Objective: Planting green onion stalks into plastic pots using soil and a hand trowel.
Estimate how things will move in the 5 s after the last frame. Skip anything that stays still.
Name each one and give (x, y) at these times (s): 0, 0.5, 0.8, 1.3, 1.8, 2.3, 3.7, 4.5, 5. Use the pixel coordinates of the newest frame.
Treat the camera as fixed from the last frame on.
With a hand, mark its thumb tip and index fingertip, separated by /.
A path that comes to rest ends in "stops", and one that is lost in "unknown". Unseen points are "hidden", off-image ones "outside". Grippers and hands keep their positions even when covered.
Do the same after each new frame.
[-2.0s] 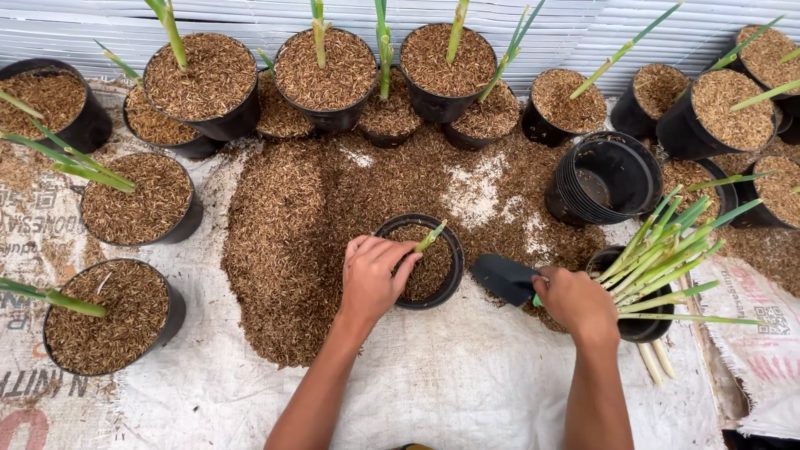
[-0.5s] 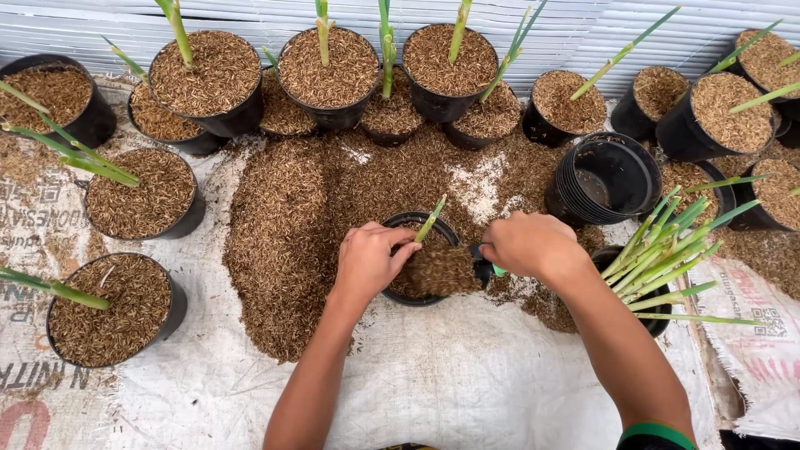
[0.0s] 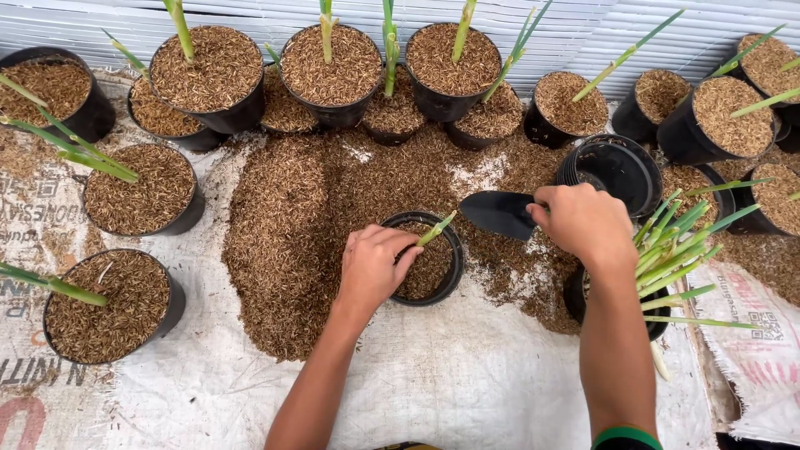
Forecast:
black hand trowel with green handle: (522, 217) (471, 181) (449, 202) (464, 195) (456, 216) (450, 234) (496, 205) (479, 212) (471, 220)
right hand: (536, 211)/(538, 213) (476, 178)/(467, 168) (438, 193)/(424, 192) (456, 175)/(447, 171) (454, 214)/(446, 209) (462, 238)/(453, 229) (498, 214)/(511, 196) (481, 221)/(493, 202) (473, 226)/(482, 208)

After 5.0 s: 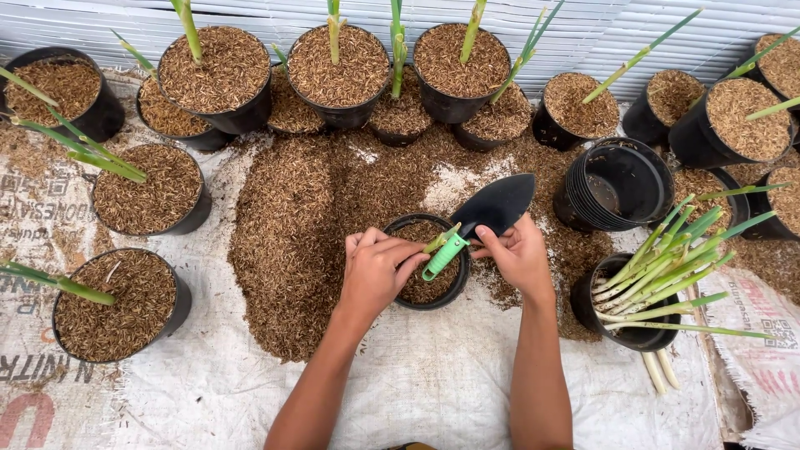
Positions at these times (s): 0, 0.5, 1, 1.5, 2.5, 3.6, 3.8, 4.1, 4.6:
black hand trowel with green handle: (479, 222) (499, 213) (493, 206) (459, 210) (472, 218) (447, 181) (437, 187) (428, 199) (469, 196)
left hand: (424, 253)/(423, 248) (421, 254)/(421, 248) (419, 254)/(421, 249) (422, 256)/(424, 252) (421, 254)/(422, 249) (376, 245)/(378, 239) (372, 254)/(373, 247) (380, 261)/(376, 251) (375, 255)/(382, 242)
right hand: (481, 228)/(489, 210) (505, 222)/(516, 199) (496, 216)/(507, 198) (459, 222)/(468, 207) (474, 224)/(482, 209) (449, 176)/(439, 160) (437, 181)/(424, 173) (415, 197)/(404, 191) (465, 180)/(456, 167)

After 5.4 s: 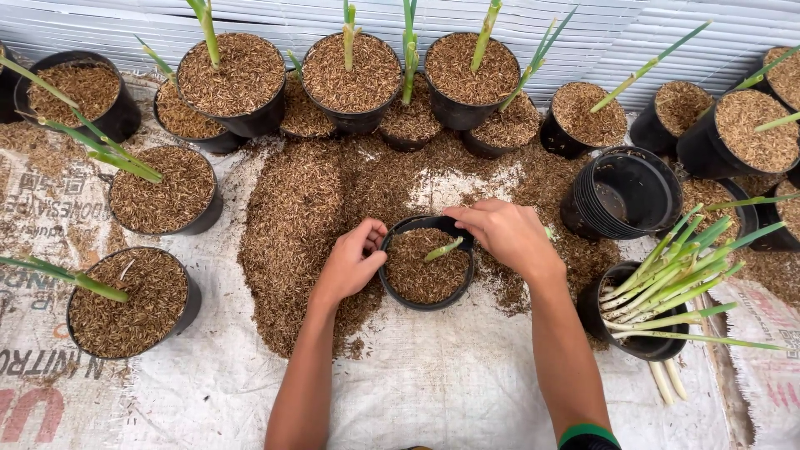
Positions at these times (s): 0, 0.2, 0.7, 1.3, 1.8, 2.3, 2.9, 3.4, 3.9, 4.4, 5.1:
black hand trowel with green handle: (452, 226) (464, 202) (427, 184) (450, 199) (466, 218) (446, 225) (431, 180) (419, 204) (448, 188) (456, 225) (531, 214)
left hand: (378, 255)/(386, 239) (378, 247)/(390, 232) (372, 244)/(384, 240) (374, 262)/(377, 254) (383, 233)/(392, 225) (375, 242)/(383, 226) (377, 261)/(377, 250) (391, 270)/(386, 251) (376, 269)/(387, 242) (382, 237)/(389, 224) (399, 258)/(399, 254)
right hand: (455, 226)/(447, 217) (475, 194)/(465, 180) (422, 173)/(414, 167) (442, 189)/(434, 178) (453, 204)/(439, 194) (430, 222)/(422, 211) (437, 176)/(424, 164) (404, 210)/(395, 203) (440, 182)/(433, 164) (442, 227)/(434, 213) (533, 206)/(523, 211)

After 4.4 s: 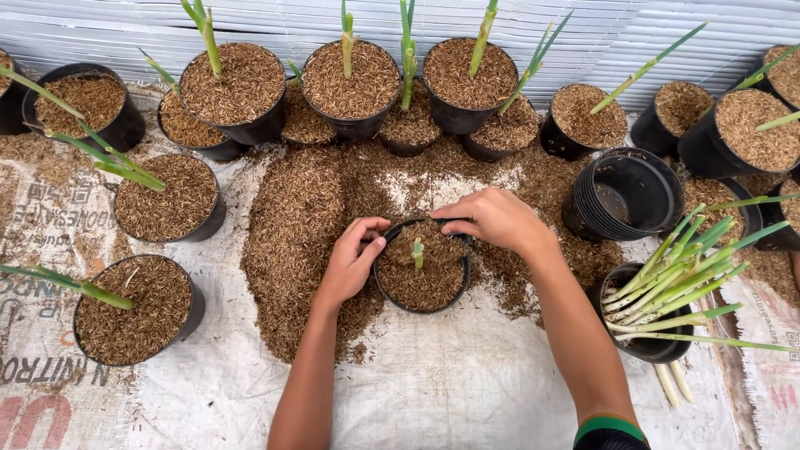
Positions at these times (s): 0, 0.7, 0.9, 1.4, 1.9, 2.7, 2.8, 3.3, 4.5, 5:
black hand trowel with green handle: (455, 226) (530, 217) (557, 240) (506, 266) (510, 272) (505, 258) (493, 257) (468, 247) (504, 220) (499, 218)
left hand: (381, 239)/(389, 226) (399, 260)/(399, 256) (386, 251)/(382, 231) (377, 258)/(382, 246) (370, 267)/(379, 244) (375, 257)/(384, 238) (374, 262)/(385, 236) (376, 257)/(388, 232) (374, 266)/(385, 234) (376, 259)/(383, 237)
right hand: (441, 229)/(433, 215) (532, 206)/(522, 212) (559, 222)/(553, 234) (504, 273)/(506, 242) (514, 269)/(510, 248) (505, 233)/(497, 213) (489, 231)/(477, 210) (458, 232)/(448, 221) (506, 216)/(514, 213) (499, 219)/(507, 211)

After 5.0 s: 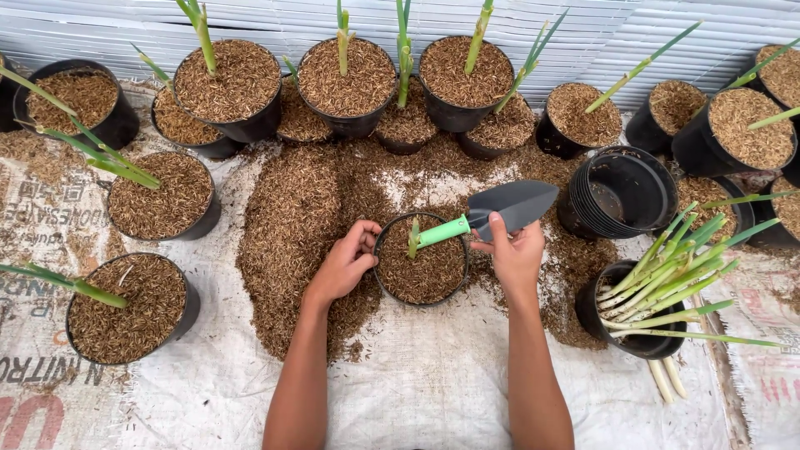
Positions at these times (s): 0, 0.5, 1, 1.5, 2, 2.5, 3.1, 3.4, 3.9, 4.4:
black hand trowel with green handle: (491, 214) (488, 211) (520, 216) (477, 235) (499, 256) (511, 287) stops
black plastic pot with soil: (421, 260) (421, 260) (421, 260) (421, 260) (421, 260) (422, 261) (447, 256) (523, 198) (586, 95) (577, 97)
green onion stalk: (414, 239) (414, 239) (414, 239) (414, 239) (414, 239) (421, 236) (464, 214) (563, 147) (635, 25) (613, 27)
left hand: (373, 258)/(379, 236) (374, 264)/(381, 235) (375, 259)/(382, 234) (373, 264)/(381, 234) (361, 257)/(383, 231) (395, 306)/(388, 232) (423, 298)/(407, 226) (420, 254)/(417, 225) (372, 229)/(412, 234) (385, 232)/(411, 232)
right hand: (495, 218)/(502, 210) (487, 215)/(493, 210) (532, 211)/(533, 210) (483, 225)/(488, 218) (495, 236)/(502, 225) (461, 299)/(463, 237) (427, 301)/(487, 255) (478, 225)/(550, 223) (534, 117)/(602, 116) (528, 120)/(601, 106)

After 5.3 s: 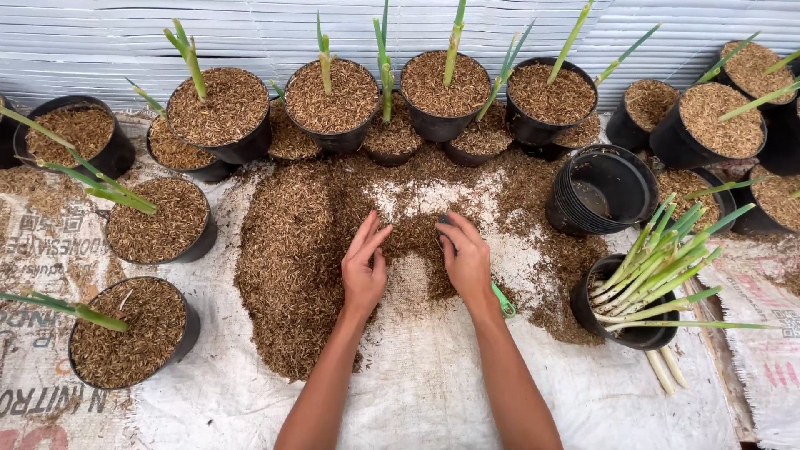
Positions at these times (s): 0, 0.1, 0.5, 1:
left hand: (380, 251)/(391, 225) (386, 250)/(392, 227) (399, 257)/(375, 211) (392, 258)/(396, 208)
right hand: (444, 236)/(436, 226) (431, 239)/(428, 234) (407, 254)/(391, 256) (414, 305)/(387, 231)

